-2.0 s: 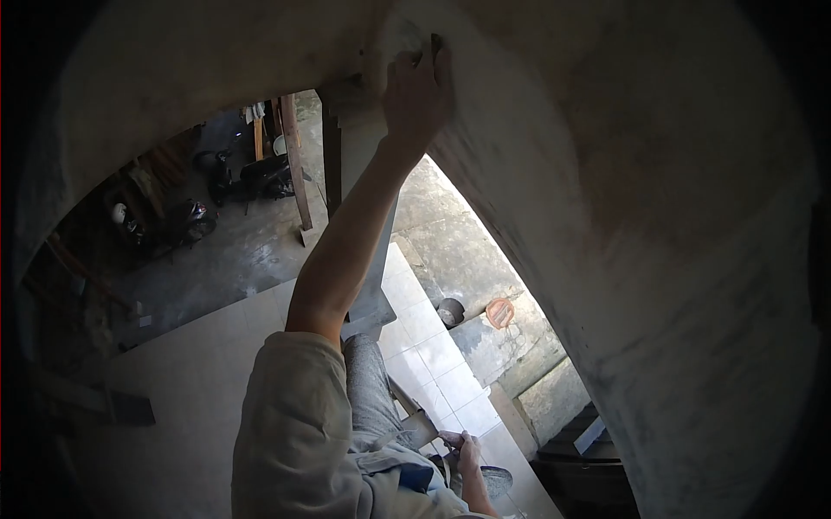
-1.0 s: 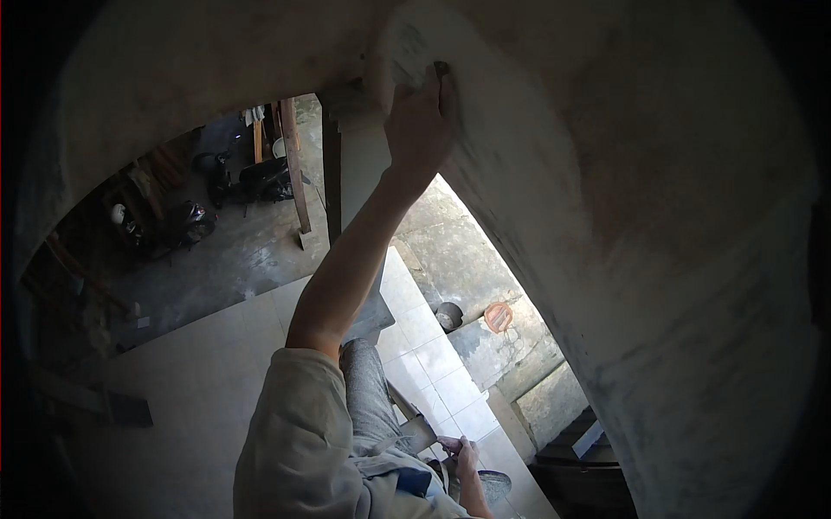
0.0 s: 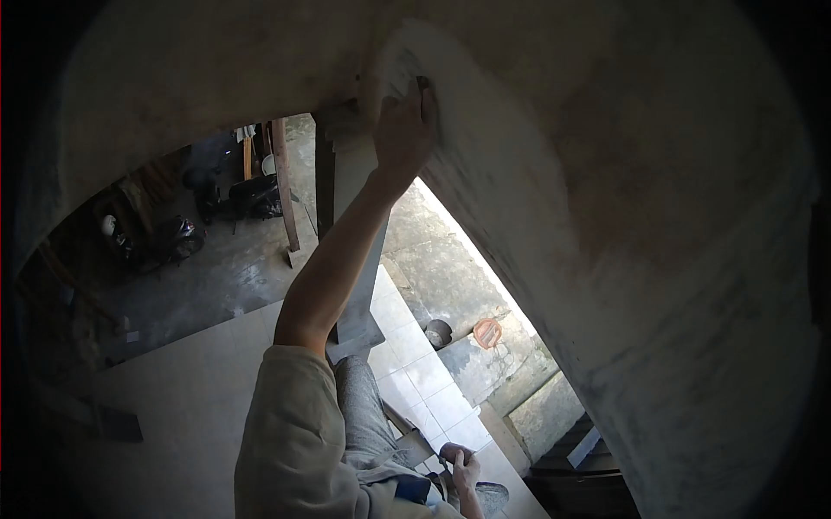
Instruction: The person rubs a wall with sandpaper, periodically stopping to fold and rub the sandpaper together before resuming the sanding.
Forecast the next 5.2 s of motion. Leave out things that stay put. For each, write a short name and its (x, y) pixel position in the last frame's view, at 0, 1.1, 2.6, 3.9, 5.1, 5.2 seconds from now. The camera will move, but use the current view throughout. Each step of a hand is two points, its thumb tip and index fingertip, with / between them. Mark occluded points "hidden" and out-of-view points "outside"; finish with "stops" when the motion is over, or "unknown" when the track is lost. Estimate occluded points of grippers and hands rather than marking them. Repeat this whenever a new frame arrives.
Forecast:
folded brown sandpaper: (422, 86) (467, 130) (467, 80) (489, 148) (477, 133) (479, 133)
left hand: (425, 87)/(414, 79) (473, 140)/(453, 114) (474, 92)/(460, 77) (493, 163)/(484, 135) (480, 170)/(477, 112) (482, 169)/(479, 108)
right hand: (462, 452)/(460, 451) (450, 451)/(445, 451) stops

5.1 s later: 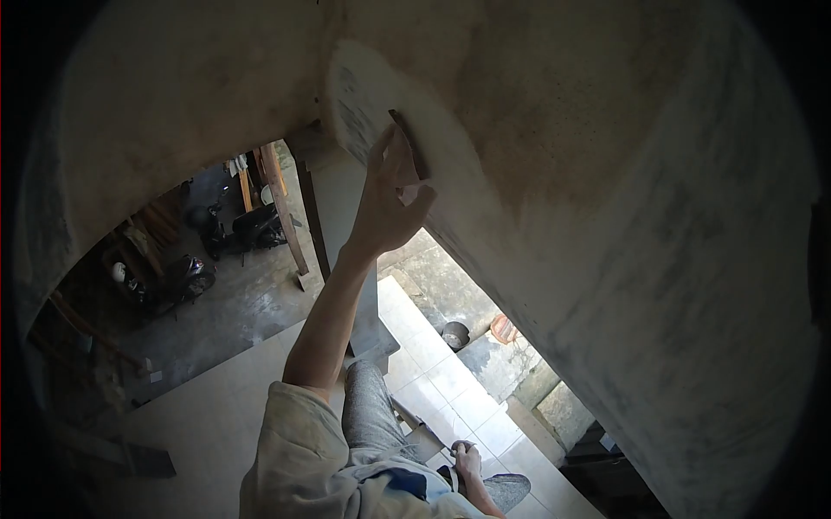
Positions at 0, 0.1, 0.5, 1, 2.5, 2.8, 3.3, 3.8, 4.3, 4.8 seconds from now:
folded brown sandpaper: (409, 145) (409, 145) (397, 130) (410, 131) (339, 81) (341, 88) (334, 76) (338, 87) (337, 79) (341, 85)
folded brown sandpaper: (461, 448) (459, 448) (459, 449) (460, 449) (459, 455) (459, 456) (460, 460) stops
left hand: (420, 180)/(404, 125) (421, 179)/(403, 121) (416, 156)/(393, 122) (431, 146)/(398, 113) (357, 100)/(352, 72) (355, 109)/(355, 82) (345, 95)/(337, 74) (350, 109)/(347, 84) (351, 101)/(344, 81) (355, 107)/(354, 82)

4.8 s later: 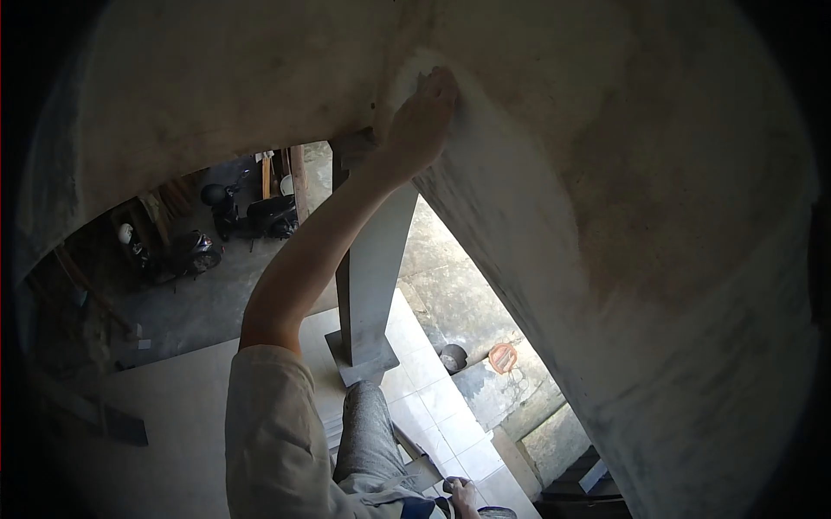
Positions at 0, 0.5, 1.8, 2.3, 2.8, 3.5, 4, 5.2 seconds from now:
folded brown sandpaper: (431, 80) (426, 75) (446, 108) (450, 108) (449, 105) (451, 104) (476, 129) (448, 91)
left hand: (441, 106)/(444, 81) (435, 108)/(432, 78) (445, 132)/(448, 97) (459, 140)/(459, 104) (462, 139)/(457, 104) (464, 134)/(461, 97) (485, 149)/(490, 111) (463, 126)/(456, 94)

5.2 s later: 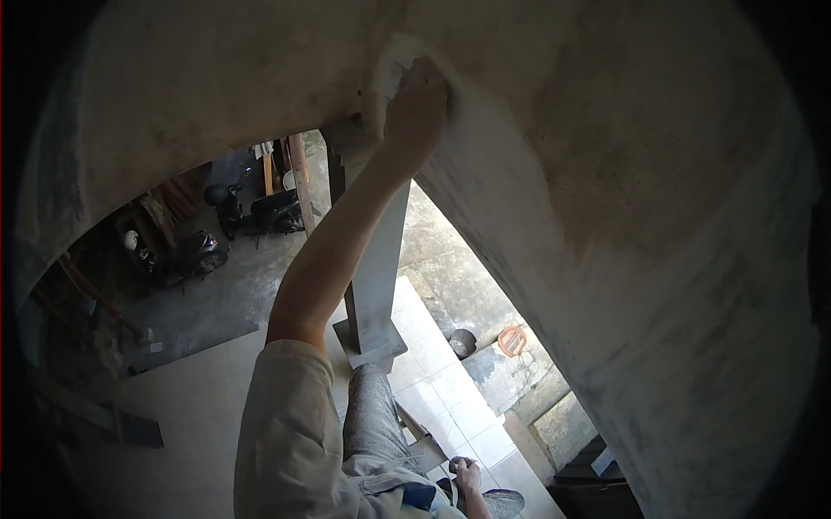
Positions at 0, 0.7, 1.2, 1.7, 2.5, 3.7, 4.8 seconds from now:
folded brown sandpaper: (417, 71) (411, 91) (408, 103) (404, 91) (422, 119) (426, 151) (431, 124)
left hand: (434, 103)/(425, 73) (430, 121)/(424, 90) (422, 118)/(419, 92) (416, 113)/(417, 83) (442, 145)/(435, 111) (437, 175)/(437, 138) (449, 160)/(448, 126)

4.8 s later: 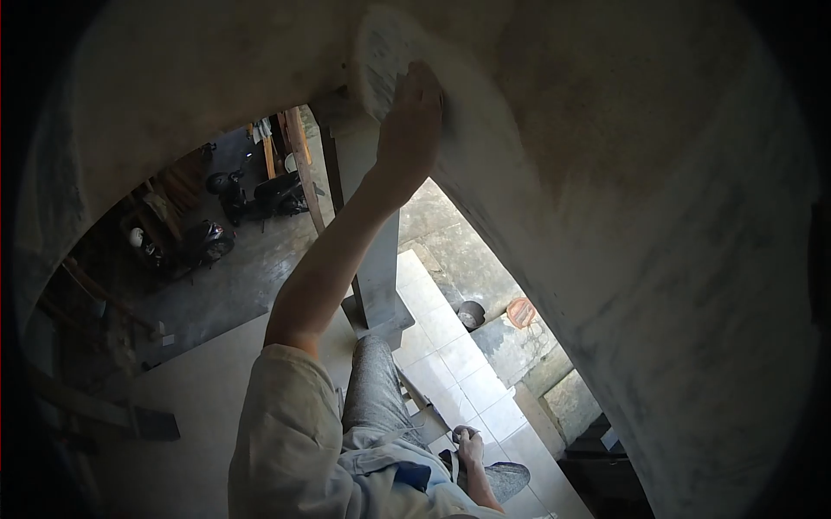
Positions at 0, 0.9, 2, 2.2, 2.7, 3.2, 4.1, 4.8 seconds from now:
folded brown sandpaper: (410, 78) (437, 121) (468, 394) (467, 385) (475, 393) (471, 400) (476, 411) (479, 415)
folded brown sandpaper: (462, 433) (462, 434) (489, 390) (477, 383) (502, 391) (495, 399) (500, 409) (502, 404)
left hand: (431, 111)/(428, 79) (452, 154)/(455, 111) (477, 386)/(478, 399) (477, 371)/(494, 391) (479, 403)/(489, 396) (475, 409)/(481, 402) (473, 419)/(492, 399) (479, 420)/(497, 408)
right hand: (466, 431)/(459, 431) (464, 431)/(457, 431) (483, 399)/(479, 389) (474, 400)/(481, 387) (494, 401)/(501, 386) (489, 408)/(478, 402) (498, 418)/(480, 414) (505, 419)/(487, 411)

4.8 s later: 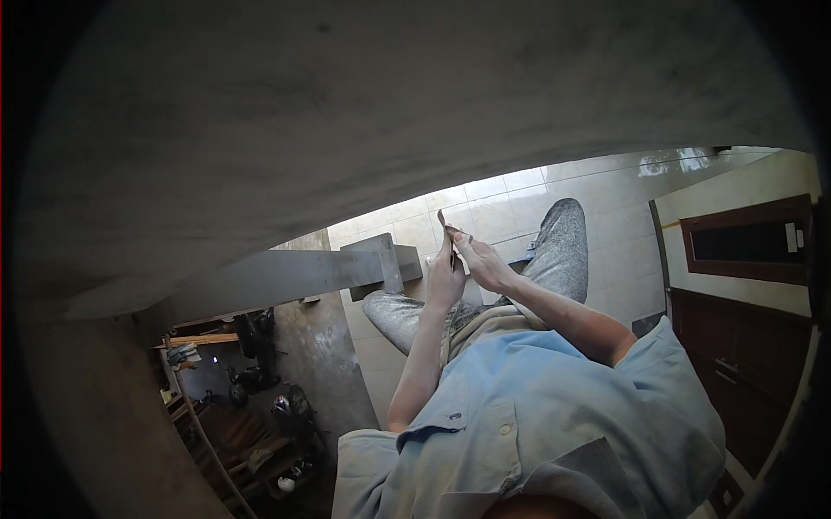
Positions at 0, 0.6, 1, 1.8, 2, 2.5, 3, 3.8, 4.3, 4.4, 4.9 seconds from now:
folded brown sandpaper: (452, 252) (437, 245) (431, 250) (420, 238) (426, 249) (417, 259) (405, 255) (434, 247) (426, 248) (421, 251) (251, 310)
folded brown sandpaper: (447, 224) (460, 215) (436, 237) (451, 223) (457, 233) (437, 247) (451, 252) (471, 273) (475, 284) (461, 276) (490, 268)
left hand: (458, 253)/(453, 227) (444, 251)/(444, 236) (421, 240)/(434, 229) (408, 239)/(417, 230) (406, 249)/(421, 237) (421, 247)/(430, 241) (424, 256)/(422, 248) (439, 254)/(443, 250) (448, 258)/(453, 256) (433, 254)/(441, 250) (264, 307)/(235, 299)
right hand: (463, 232)/(452, 239) (470, 213)/(462, 212) (446, 253)/(439, 240) (465, 223)/(454, 224) (471, 221)/(459, 227) (458, 246)/(454, 233) (471, 231)/(464, 237) (456, 252)/(454, 265) (444, 253)/(445, 269) (440, 257)/(441, 274) (471, 256)/(468, 259)

